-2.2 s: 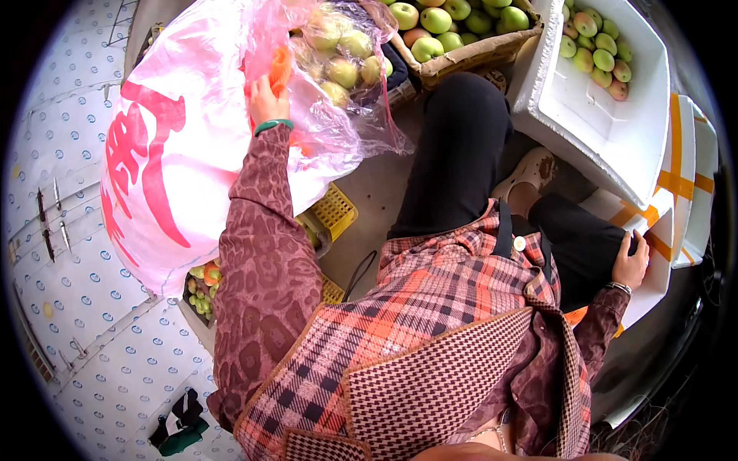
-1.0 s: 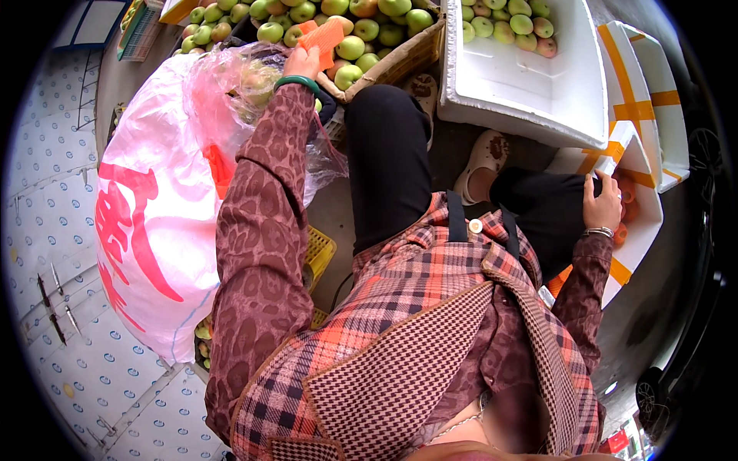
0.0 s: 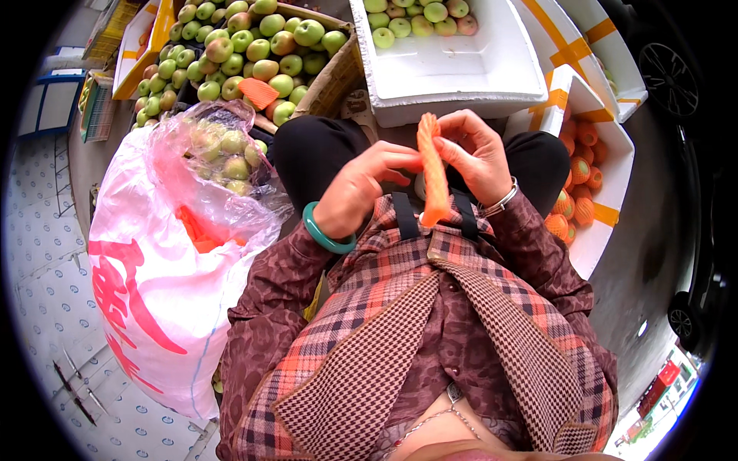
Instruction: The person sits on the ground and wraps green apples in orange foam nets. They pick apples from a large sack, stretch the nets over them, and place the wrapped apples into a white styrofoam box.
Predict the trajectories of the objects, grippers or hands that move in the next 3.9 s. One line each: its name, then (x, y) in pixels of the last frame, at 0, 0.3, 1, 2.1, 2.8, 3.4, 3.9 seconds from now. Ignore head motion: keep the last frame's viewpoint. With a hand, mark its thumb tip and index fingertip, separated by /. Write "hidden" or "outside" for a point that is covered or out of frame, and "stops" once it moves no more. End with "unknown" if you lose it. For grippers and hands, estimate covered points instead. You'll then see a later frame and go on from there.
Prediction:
orange foam net: (432, 169) (413, 188) (424, 188) (416, 197) (470, 119) (469, 130) (438, 81)
large green apple: (309, 32) (309, 32) (309, 32) (309, 32) (315, 46) (316, 40) (408, 90)
left hand: (389, 181)/(413, 155) (402, 165)/(404, 142) (389, 163)/(389, 150) (437, 147)/(448, 148) (316, 66)/(308, 41) (319, 40)/(307, 34) (420, 115)/(382, 78)
right hand: (434, 143)/(434, 129) (419, 158)/(421, 146) (422, 157)/(426, 150) (467, 198)/(415, 166) (446, 154)/(454, 119) (447, 166)/(453, 136) (398, 131)/(411, 82)

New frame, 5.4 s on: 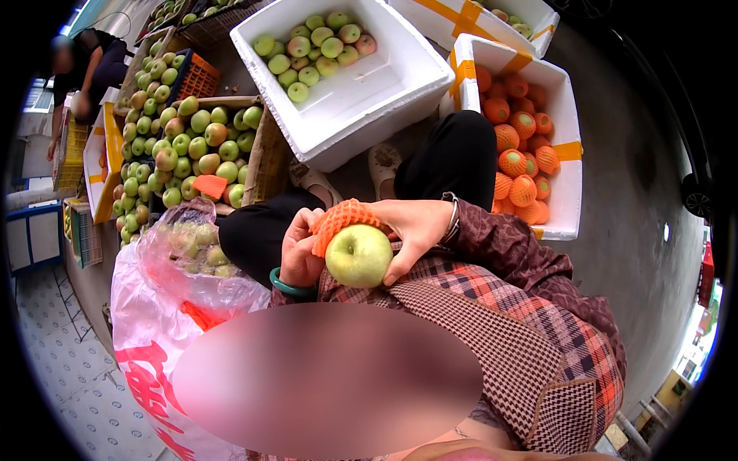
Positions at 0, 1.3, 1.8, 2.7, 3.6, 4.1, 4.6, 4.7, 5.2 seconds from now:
orange foam net: (343, 220) (338, 206) (351, 180) (336, 182) (334, 168) (330, 160) (333, 163) (338, 162) (329, 162)
large green apple: (359, 256) (353, 236) (340, 193) (323, 191) (320, 178) (317, 171) (318, 171) (323, 171) (313, 172)
left hand: (319, 240)/(318, 225) (318, 218)/(330, 199) (352, 224)/(337, 208) (316, 182)/(310, 157) (293, 171)/(306, 149) (283, 163)/(301, 132) (289, 160)/(308, 136) (294, 158)/(319, 134) (295, 157)/(321, 134)
right hand: (389, 285)/(335, 235) (397, 244)/(341, 198) (356, 207)/(358, 145) (346, 205)/(357, 134) (357, 142)/(334, 131) (361, 127)/(335, 124) (345, 136)/(338, 126) (338, 144)/(336, 130) (341, 137)/(333, 130)

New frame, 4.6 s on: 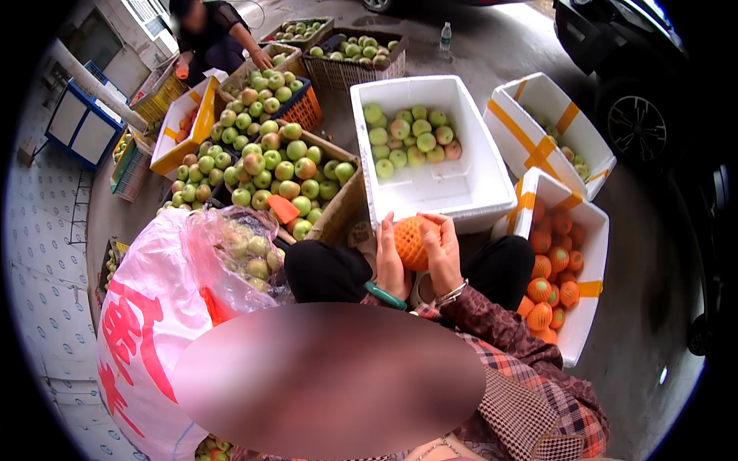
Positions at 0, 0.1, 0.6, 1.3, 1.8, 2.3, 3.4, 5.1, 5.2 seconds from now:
orange foam net: (411, 242) (413, 243) (406, 240) (534, 272) (521, 327) hidden hidden hidden hidden
large green apple: (411, 242) (413, 243) (406, 240) (534, 269) (521, 327) hidden hidden hidden hidden
left hand: (380, 226)/(396, 213) (382, 225)/(404, 216) (379, 225)/(405, 216) (368, 192)/(361, 175) (341, 202)/(334, 197) (341, 206)/(336, 203) (327, 198)/(323, 196) (306, 202)/(301, 200) (307, 203)/(301, 200)
right hand: (429, 225)/(425, 216) (422, 230)/(423, 219) (425, 226)/(422, 218) (553, 273)/(536, 259) (507, 335)/(531, 315) (508, 335)/(527, 310) (508, 324)/(528, 307) (513, 309)/(524, 298) (513, 309)/(524, 298)

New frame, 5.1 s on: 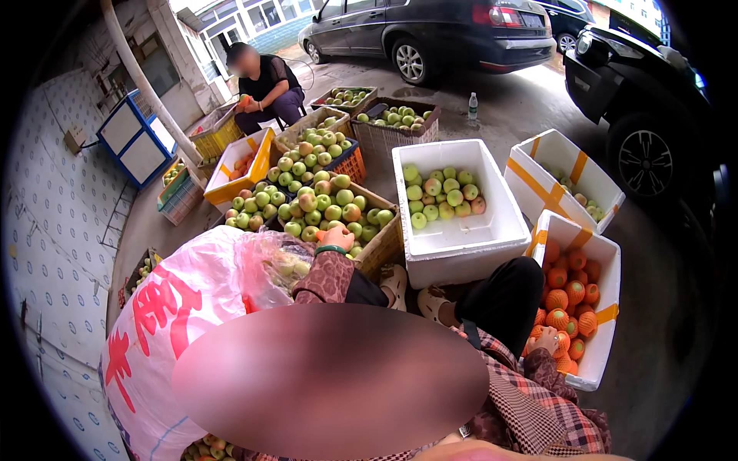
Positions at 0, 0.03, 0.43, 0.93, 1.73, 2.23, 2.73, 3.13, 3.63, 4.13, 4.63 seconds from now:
orange foam net: (328, 236) (328, 236) (328, 236) (328, 236) (328, 236) (328, 236) (328, 236) (328, 236) (325, 236) (360, 205) (416, 267)
left hand: (354, 234)/(348, 233) (354, 234)/(348, 233) (349, 233)/(343, 233) (349, 237)/(342, 238) (347, 236)/(341, 237) (358, 229)/(353, 229) (376, 219)/(370, 217) (368, 240)/(369, 241) (334, 245)/(324, 244) (361, 222)/(355, 206) (420, 300)/(421, 289)
right hand: (534, 340)/(545, 329) (534, 339)/(545, 329) (528, 340)/(537, 335) (530, 339)/(539, 336) (530, 337)/(539, 334) (533, 334)/(542, 331) (534, 337)/(542, 334) (561, 315)/(565, 315) (514, 261)/(518, 254) (502, 263)/(506, 250) (438, 287)/(441, 266)

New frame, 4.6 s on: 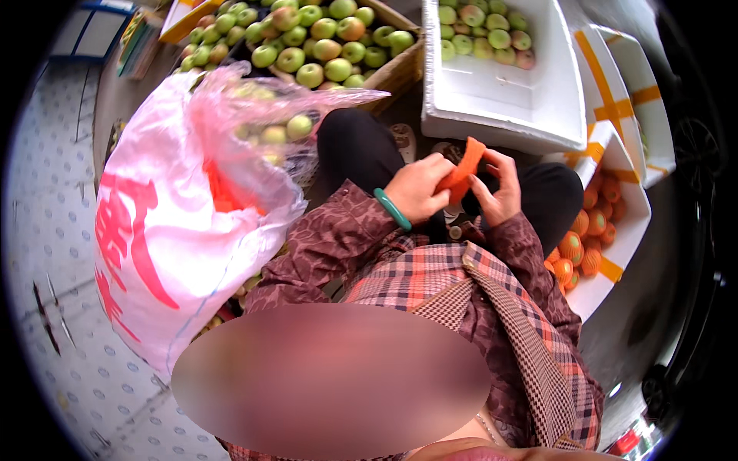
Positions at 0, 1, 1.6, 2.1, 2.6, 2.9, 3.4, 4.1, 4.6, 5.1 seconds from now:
orange foam net: (462, 168) (447, 209) (455, 194) (471, 208) (479, 145) (479, 157) (453, 213) (479, 57) (466, 44) (464, 70)
left hand: (446, 192)/(449, 176) (354, 140)/(360, 120) (457, 157)/(458, 155) (471, 162)/(479, 164) (456, 156)/(478, 153) (470, 162)/(488, 152) (471, 190)/(483, 193) (406, 81)/(405, 73) (410, 98)/(410, 84) (415, 102)/(415, 86)
right hand: (473, 177)/(483, 149) (478, 201)/(475, 194) (480, 196)/(480, 187) (501, 202)/(461, 179) (514, 169)/(483, 141) (524, 172)/(478, 149) (496, 233)/(444, 196) (471, 92)/(481, 80) (454, 66)/(460, 65) (446, 103)/(456, 98)

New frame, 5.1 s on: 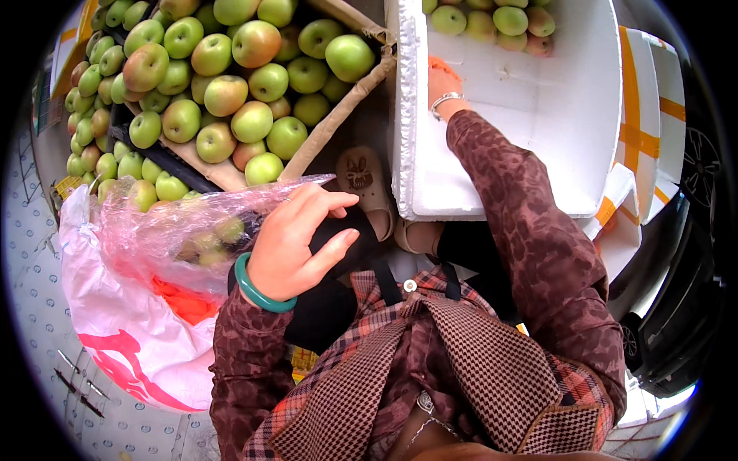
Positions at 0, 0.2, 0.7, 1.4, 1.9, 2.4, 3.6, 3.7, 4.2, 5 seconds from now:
orange foam net: (441, 69) (436, 82) (492, 83) (436, 264) (422, 299) (420, 276) (422, 275) stops
small green apple: hidden hidden (472, 134) (420, 354) (410, 373) (412, 349) (414, 340) stops
left hand: (352, 234)/(351, 200) (356, 232)/(354, 202) (375, 204)/(362, 157) (397, 256)/(426, 244) (393, 279)/(418, 265) (397, 270)/(411, 257) (401, 259)/(410, 242) (402, 257)/(410, 241) stops
right hand: (412, 94)/(425, 83) (419, 110)/(426, 96) (449, 111)/(466, 69) (413, 295)/(419, 263) (400, 321)/(403, 297) (399, 304)/(401, 274) (409, 303)/(406, 273) stops

